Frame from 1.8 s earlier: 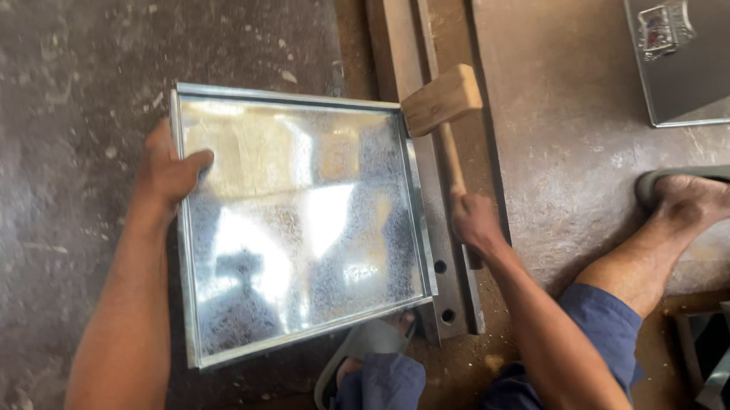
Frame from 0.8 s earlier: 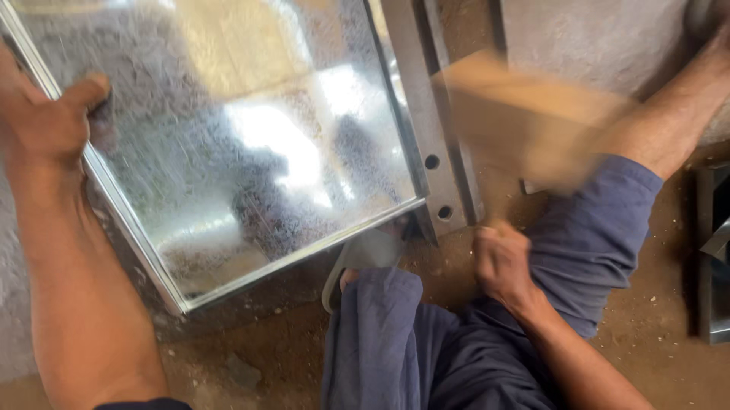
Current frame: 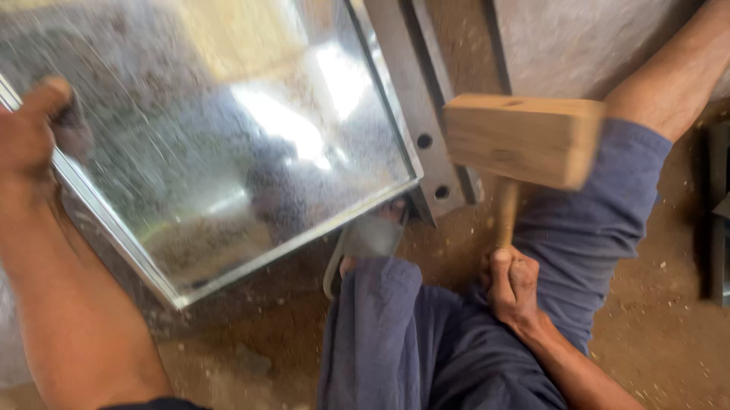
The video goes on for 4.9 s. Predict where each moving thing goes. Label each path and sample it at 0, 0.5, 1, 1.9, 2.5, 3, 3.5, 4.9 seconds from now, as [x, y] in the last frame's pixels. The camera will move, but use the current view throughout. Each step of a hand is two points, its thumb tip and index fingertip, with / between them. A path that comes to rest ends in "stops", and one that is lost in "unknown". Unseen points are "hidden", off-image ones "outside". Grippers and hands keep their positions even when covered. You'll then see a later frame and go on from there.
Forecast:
square galvanized metal tray: [211, 102] [201, 116] [214, 121] [228, 126] [229, 124] [255, 107] [251, 104] [258, 103]
wooden mallet: [516, 159] [484, 140] [429, 71] outside outside [427, 22] [454, 109] [543, 144]
left hand: [73, 99]/[48, 84] [66, 91]/[15, 50] [65, 86]/[17, 53] [59, 73]/[4, 34] [55, 69]/[2, 30] [108, 82]/[21, 57] [383, 60]/[370, 21] [376, 62]/[375, 56]
right hand: [496, 248]/[484, 271] [488, 229]/[481, 256] [468, 163]/[466, 191] [445, 72]/[449, 110] [432, 27]/[440, 73] [396, 140]/[418, 146] [450, 206]/[466, 208] [517, 228]/[497, 260]

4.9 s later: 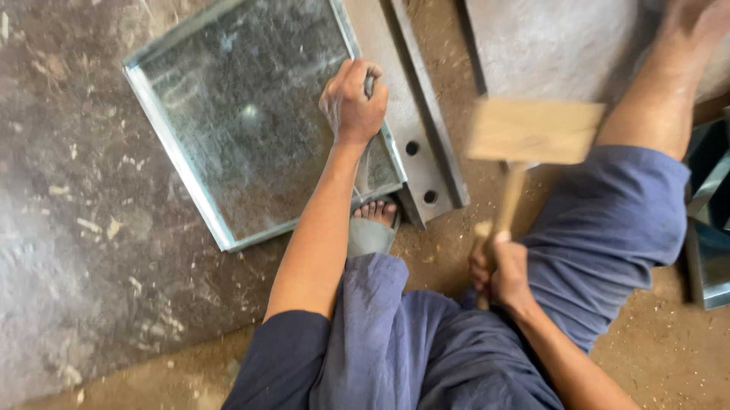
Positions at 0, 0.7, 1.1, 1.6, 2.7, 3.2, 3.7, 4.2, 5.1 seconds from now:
wooden mallet: [525, 154] [433, 58] outside outside outside outside outside outside [511, 136]
left hand: [374, 81]/[373, 75] [377, 74]/[375, 62] [377, 73]/[376, 65] [376, 73]/[376, 64] [379, 74]/[379, 68] [378, 61]/[365, 45] [347, 69]/[313, 37] [348, 69]/[313, 35] [348, 75]/[314, 40]
right hand: [505, 231]/[488, 263] [451, 129]/[451, 163] [429, 63]/[432, 101] [417, 36]/[428, 76] [429, 40]/[427, 67] [435, 26]/[432, 65] [437, 81]/[439, 115] [488, 137]/[473, 161] [496, 214]/[479, 238]

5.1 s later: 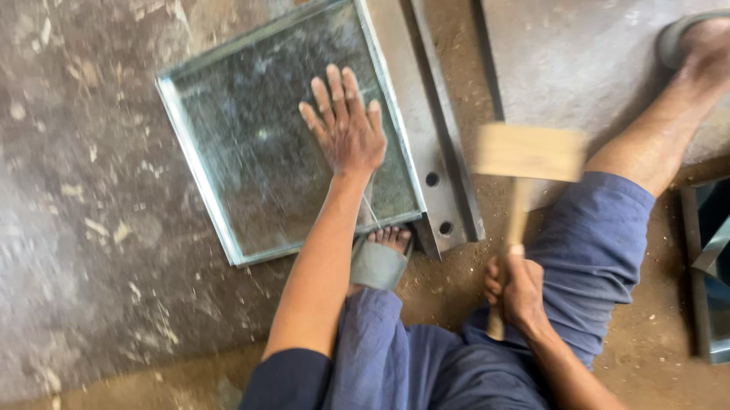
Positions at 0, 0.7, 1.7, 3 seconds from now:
wooden mallet: [526, 173] [601, 161] [572, 59] outside
right hand: [508, 248]/[490, 271] [522, 237]/[501, 253] [499, 158]/[483, 174] [463, 70]/[454, 98]

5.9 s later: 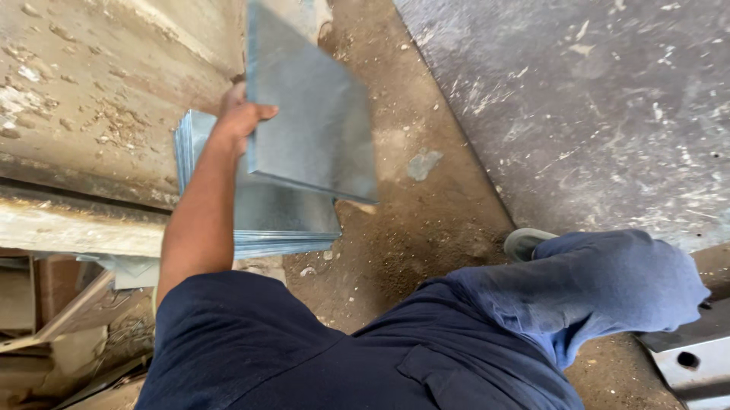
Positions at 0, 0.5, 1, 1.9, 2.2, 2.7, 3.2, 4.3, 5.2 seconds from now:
square galvanized metal tray: [308, 108] [266, 168] [277, 176] hidden hidden hidden hidden hidden hidden
left hand: [277, 111]/[271, 87] [219, 176]/[187, 156] [481, 148]/[489, 123] [650, 323]/[673, 336] [675, 329]/[683, 325] [675, 329]/[684, 320] outside [723, 173]/outside outside

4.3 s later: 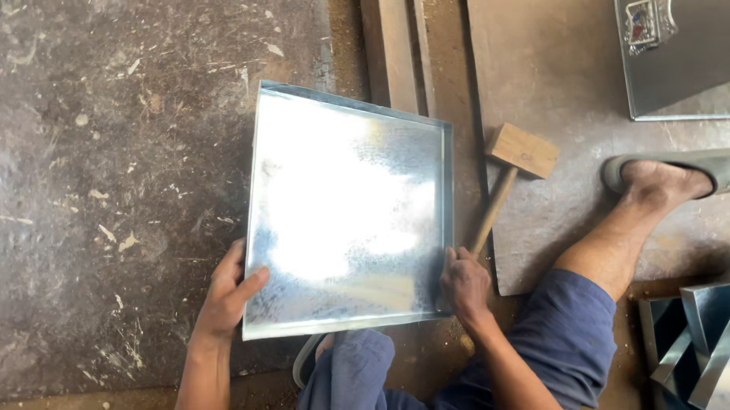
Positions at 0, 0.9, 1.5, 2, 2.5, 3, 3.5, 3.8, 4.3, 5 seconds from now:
wooden mallet: [514, 166] [514, 166] [514, 166] [514, 166] [520, 169] [454, 276] [477, 251] [440, 220] [484, 262] [510, 283]
square galvanized metal tray: [348, 214] [335, 176] [345, 173] [306, 215] [260, 212] [268, 203] [294, 186] [285, 177] [273, 182] [267, 189]
left hand: [268, 272]/[270, 238] [326, 282]/[253, 157] [343, 225]/[352, 205] [389, 221]/[393, 227] [406, 278]/[405, 280] [405, 276]/[406, 279] [404, 266]/[404, 270] [406, 265]/[403, 269] [400, 266]/[400, 267] [401, 268]/[400, 270]
right hand: [450, 248]/[454, 269] [412, 206]/[421, 226] [407, 199]/[414, 215] [405, 197]/[416, 214] [485, 219]/[494, 227] [455, 338]/[450, 351] [466, 335]/[455, 349] [450, 297]/[447, 314] [464, 334]/[454, 359] [467, 336]/[454, 353]

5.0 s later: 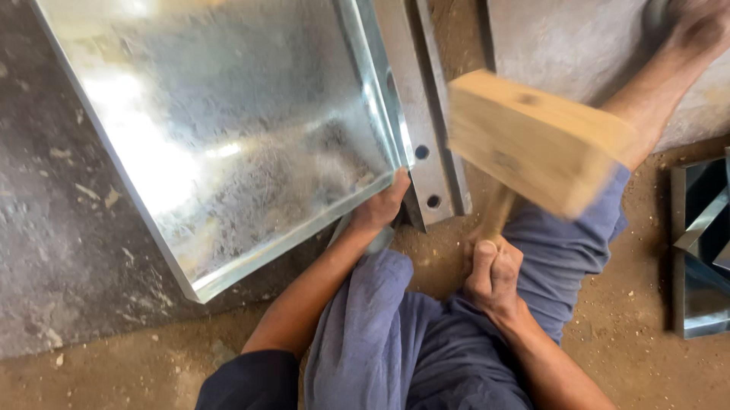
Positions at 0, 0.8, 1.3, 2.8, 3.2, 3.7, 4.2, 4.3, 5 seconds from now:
wooden mallet: [525, 169] [438, 56] [437, 51] [430, 69] outside outside outside outside [432, 27]
square galvanized metal tray: [228, 108] [272, 88] [278, 63] hidden [254, 59] [252, 65] [242, 66] [244, 66] [232, 108]
left hand: [401, 173]/[401, 175] [246, 170]/[257, 133] outside unknown
right hand: [479, 232]/[466, 251] [401, 147]/[411, 157] [398, 142]/[408, 153] [466, 153]/[467, 178] [450, 91]/[440, 122] [467, 48]/[447, 90] [438, 54]/[432, 86] [443, 48]/[434, 81] [401, 145]/[425, 158]

